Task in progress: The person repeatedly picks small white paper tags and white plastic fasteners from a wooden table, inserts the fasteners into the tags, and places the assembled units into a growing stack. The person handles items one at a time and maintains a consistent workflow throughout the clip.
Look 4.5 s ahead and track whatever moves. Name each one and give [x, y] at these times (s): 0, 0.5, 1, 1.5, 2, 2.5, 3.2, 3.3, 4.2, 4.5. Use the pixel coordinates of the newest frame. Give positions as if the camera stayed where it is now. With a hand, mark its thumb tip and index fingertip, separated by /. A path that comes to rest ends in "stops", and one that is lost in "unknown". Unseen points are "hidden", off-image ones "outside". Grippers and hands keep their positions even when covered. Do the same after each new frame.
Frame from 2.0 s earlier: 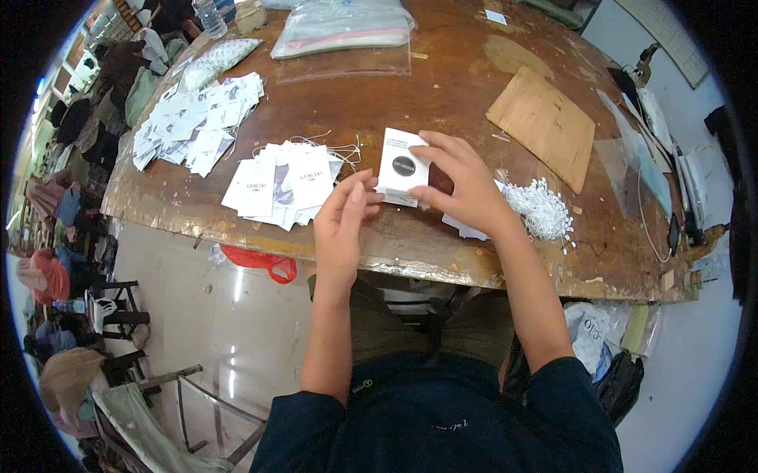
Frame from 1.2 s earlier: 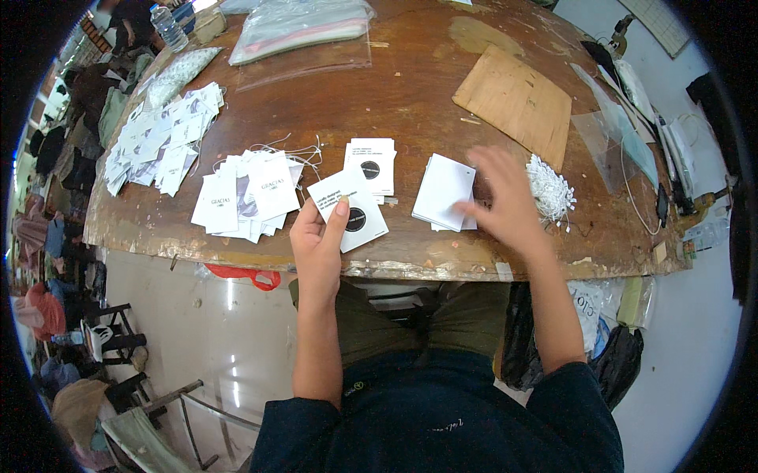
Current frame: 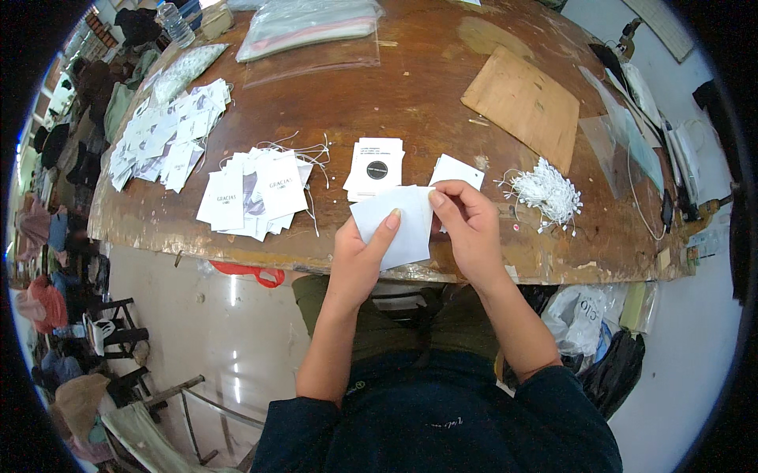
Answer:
white tag with black circle: [409, 207] [412, 208] [414, 211] [411, 212] [414, 212] [437, 237] [407, 204] [406, 200] hidden hidden
white GRACIAS tag: [392, 226] [390, 227] [385, 230] [383, 231] [384, 231] [405, 254] [381, 226] [379, 229] [382, 231] [357, 227]
white string fastener: hidden hidden hidden [555, 158] [599, 156] [414, 200] [420, 209] [410, 198] [402, 203] [399, 188]
left hand: [394, 213]/[395, 204] [392, 213]/[392, 206] [385, 215]/[386, 206] [383, 217]/[382, 208] [385, 217]/[385, 206] [404, 234]/[408, 215] [382, 214]/[375, 198] [382, 216]/[375, 200] [386, 230]/[386, 212] [365, 241]/[373, 221]
right hand: [430, 198]/[423, 194] [439, 202]/[433, 197] [542, 187]/[544, 174] [556, 153]/[556, 142] [620, 126]/[620, 116] [420, 211]/[408, 189] [433, 204]/[433, 204] [419, 204]/[415, 202] [397, 198]/[392, 201] [397, 163]/[403, 171]

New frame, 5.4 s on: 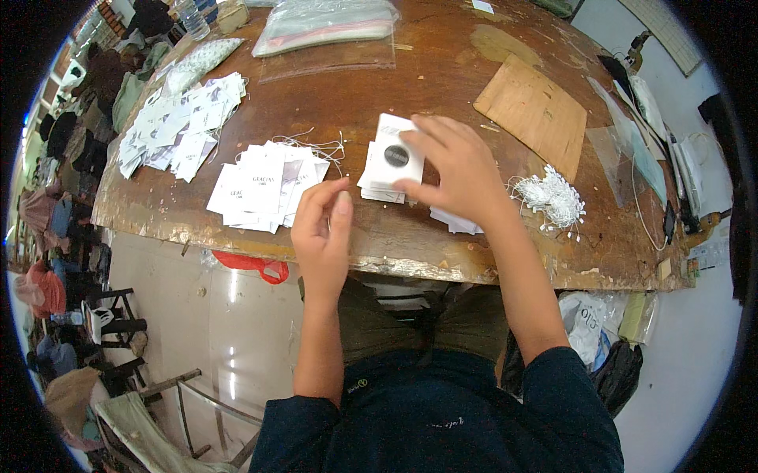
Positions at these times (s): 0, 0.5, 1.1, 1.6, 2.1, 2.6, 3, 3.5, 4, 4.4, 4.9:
white tag with black circle: [398, 151] [375, 209] [376, 209] [403, 202] [431, 196] [431, 203] [434, 209] [427, 207] [427, 210] [428, 209] [469, 236]
white GRACIAS tag: [454, 218] [454, 218] [465, 187] [403, 222] [410, 214] [415, 215] [425, 219] [419, 223] [414, 225] [417, 223] [462, 243]
white string fastener: hidden hidden hidden hidden hidden hidden [558, 189] [575, 171] [559, 170] [584, 144] [458, 202]
left hand: [356, 200]/[347, 180] [363, 203]/[368, 187] [364, 202]/[369, 185] [361, 199]/[389, 189] [405, 210]/[405, 203] [405, 214]/[404, 205] [409, 221]/[403, 209] [402, 219]/[397, 209] [401, 220]/[398, 210] [403, 222]/[398, 209] [435, 236]/[439, 212]
right hand: [399, 189]/[404, 136] [456, 223]/[470, 179] [459, 223]/[466, 183] [408, 268]/[382, 202] [431, 196]/[425, 185] [458, 193]/[460, 182] [557, 190]/[560, 190] [592, 165]/[587, 161] [561, 164]/[562, 165] [592, 147]/[589, 146] [469, 212]/[453, 179]

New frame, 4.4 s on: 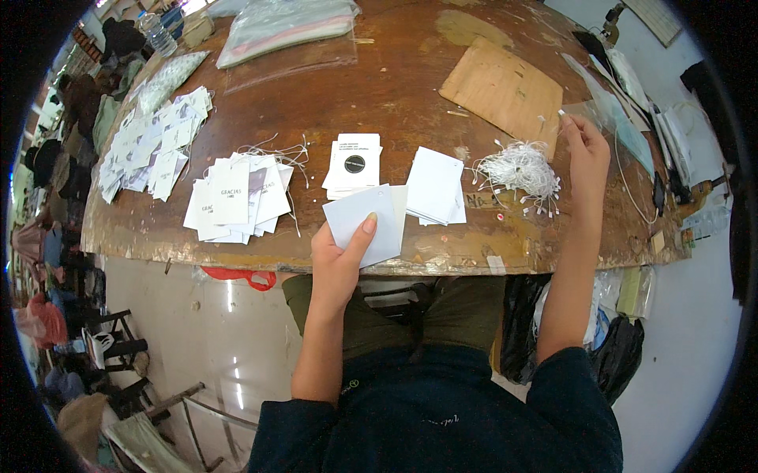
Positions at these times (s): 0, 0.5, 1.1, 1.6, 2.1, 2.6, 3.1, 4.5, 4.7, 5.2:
white tag with black circle: [397, 203] [439, 228] [439, 252] [412, 236] [401, 198] hidden hidden hidden hidden hidden
white GRACIAS tag: [365, 225] [398, 243] [403, 258] [371, 248] [368, 220] [364, 221] [368, 230] [262, 210] stops
white string fastener: [559, 121] [423, 194] [407, 217] [415, 212] [404, 185] [390, 191] [401, 194] hidden hidden hidden
white tag with black circle: [354, 162] [354, 162] [354, 162] [354, 162] [354, 162] [354, 162] [354, 162] [354, 214] [349, 216] [376, 206]
white GRACIAS tag: [434, 184] [434, 184] [434, 184] [434, 184] [434, 184] [434, 184] [434, 184] [434, 184] [418, 183] [344, 236]
left hand: [371, 220]/[366, 207] [402, 232]/[406, 206] [410, 260]/[411, 219] [375, 240]/[377, 225] [374, 215]/[364, 195] [374, 219]/[367, 203] [380, 254]/[392, 242] [342, 210]/[344, 189] [338, 212]/[338, 190] [333, 208]/[367, 197]
right hand: [568, 123]/[565, 122] [436, 204]/[416, 172] [416, 209]/[413, 196] [435, 210]/[435, 203] [409, 189]/[406, 183] [392, 198]/[396, 196] [390, 162]/[399, 171] [432, 220]/[442, 168] [433, 215]/[443, 168] [390, 274]/[373, 186]

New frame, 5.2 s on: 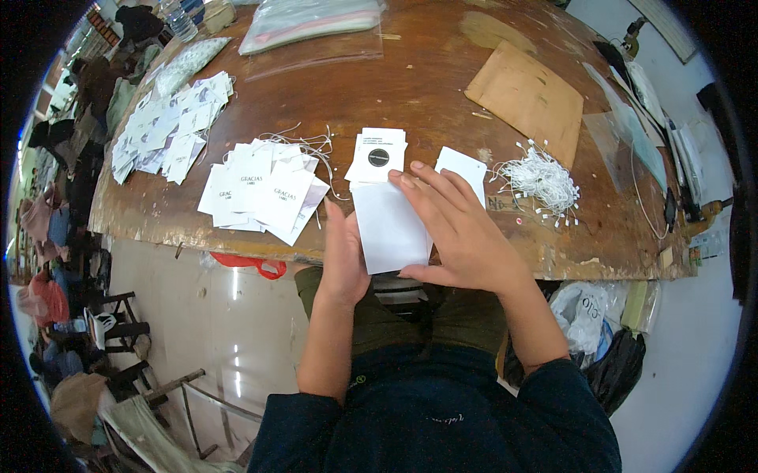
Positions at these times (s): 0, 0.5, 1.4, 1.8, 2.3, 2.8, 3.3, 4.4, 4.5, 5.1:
white tag with black circle: [399, 202] [429, 193] [423, 205] [418, 206] [418, 210] [450, 224] [409, 192] hidden hidden hidden
white GRACIAS tag: [391, 227] [391, 226] [392, 225] [387, 224] [385, 227] [417, 241] [380, 219] [374, 213] [374, 208] [302, 184]
white string fastener: hidden hidden [520, 147] [558, 126] [584, 98] [426, 190] [484, 203] [428, 222] [428, 217] hidden
left hand: [357, 201]/[390, 192] [393, 212]/[395, 202] [393, 215]/[391, 204] [385, 216]/[388, 207] [382, 219]/[382, 207] [411, 225]/[414, 207] [375, 201]/[373, 187] [386, 222]/[397, 202] [386, 223]/[398, 204] [326, 188]/[301, 167]
right hand: [410, 271]/[400, 181] [418, 207]/[416, 185] [521, 144]/[523, 134] [570, 117]/[567, 116] [585, 97]/[586, 88] [421, 203]/[416, 180] [526, 179]/[523, 197] [413, 190]/[408, 197] [412, 190]/[408, 196] [385, 189]/[388, 143]

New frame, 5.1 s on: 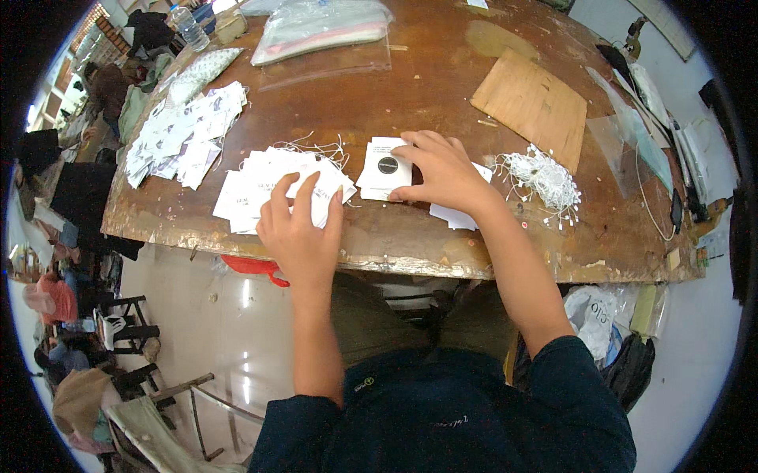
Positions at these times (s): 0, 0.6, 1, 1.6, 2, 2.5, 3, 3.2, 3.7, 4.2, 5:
white tag with black circle: [387, 163] [401, 154] [380, 210] [382, 208] [382, 208] [412, 198] [417, 189] [420, 190] [433, 192] [440, 203] [439, 206]
white GRACIAS tag: [462, 203] [462, 203] [462, 203] [459, 187] [461, 169] [375, 215] [380, 214] [384, 214] [401, 219] [419, 219] [416, 223]
white string fastener: hidden hidden hidden hidden hidden hidden hidden hidden hidden [569, 185] [614, 159]
left hand: [338, 194]/[314, 174] [357, 204]/[354, 195] [387, 210]/[387, 197] [377, 205]/[383, 191] [366, 200]/[384, 190] [386, 209]/[391, 198] unknown
right hand: [395, 195]/[396, 151] [412, 201]/[407, 146] [456, 214]/[469, 158] [463, 226]/[465, 178] [472, 213]/[476, 158] [403, 213]/[405, 168] [415, 184]/[411, 187] [412, 186]/[410, 189] [423, 191]/[420, 193] [560, 169]/[564, 170] [620, 150]/[607, 158]

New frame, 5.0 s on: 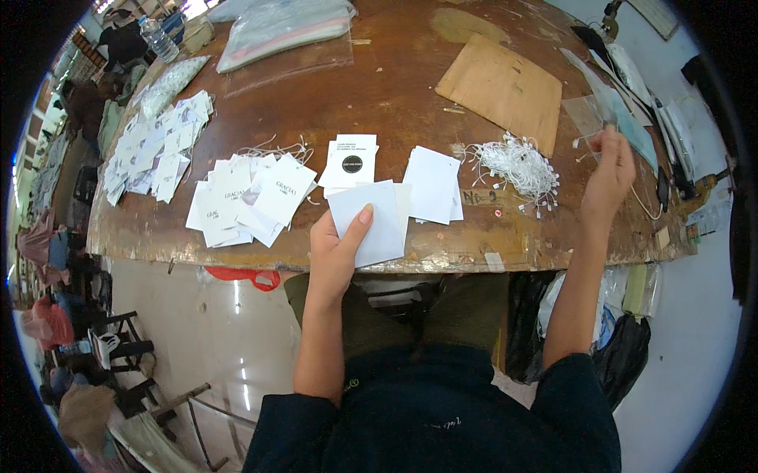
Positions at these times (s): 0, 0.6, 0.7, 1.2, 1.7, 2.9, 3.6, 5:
white tag with black circle: [402, 201] [449, 249] [439, 244] [460, 275] [412, 222] hidden hidden hidden
white GRACIAS tag: [368, 222] [406, 257] [395, 254] [419, 273] [375, 241] [368, 214] [271, 194] [268, 190]
white string fastener: [591, 138] [524, 178] [510, 186] [427, 233] [478, 168] [388, 202] hidden hidden
white tag with black circle: [352, 162] [352, 162] [352, 162] [352, 162] [352, 162] [352, 162] [352, 162] [344, 209]
left hand: [367, 209]/[369, 200] [408, 249]/[417, 236] [401, 246]/[410, 233] [417, 268]/[425, 250] [376, 227]/[373, 202] [365, 228]/[365, 204] [284, 208]/[268, 183] [344, 207]/[347, 196]
right hand: [597, 128]/[584, 138] [526, 142]/[524, 151] [591, 139]/[585, 138] [430, 231]/[444, 234] [524, 126]/[508, 143] [383, 198]/[383, 195] [358, 152]/[364, 124] [528, 143]/[529, 141]

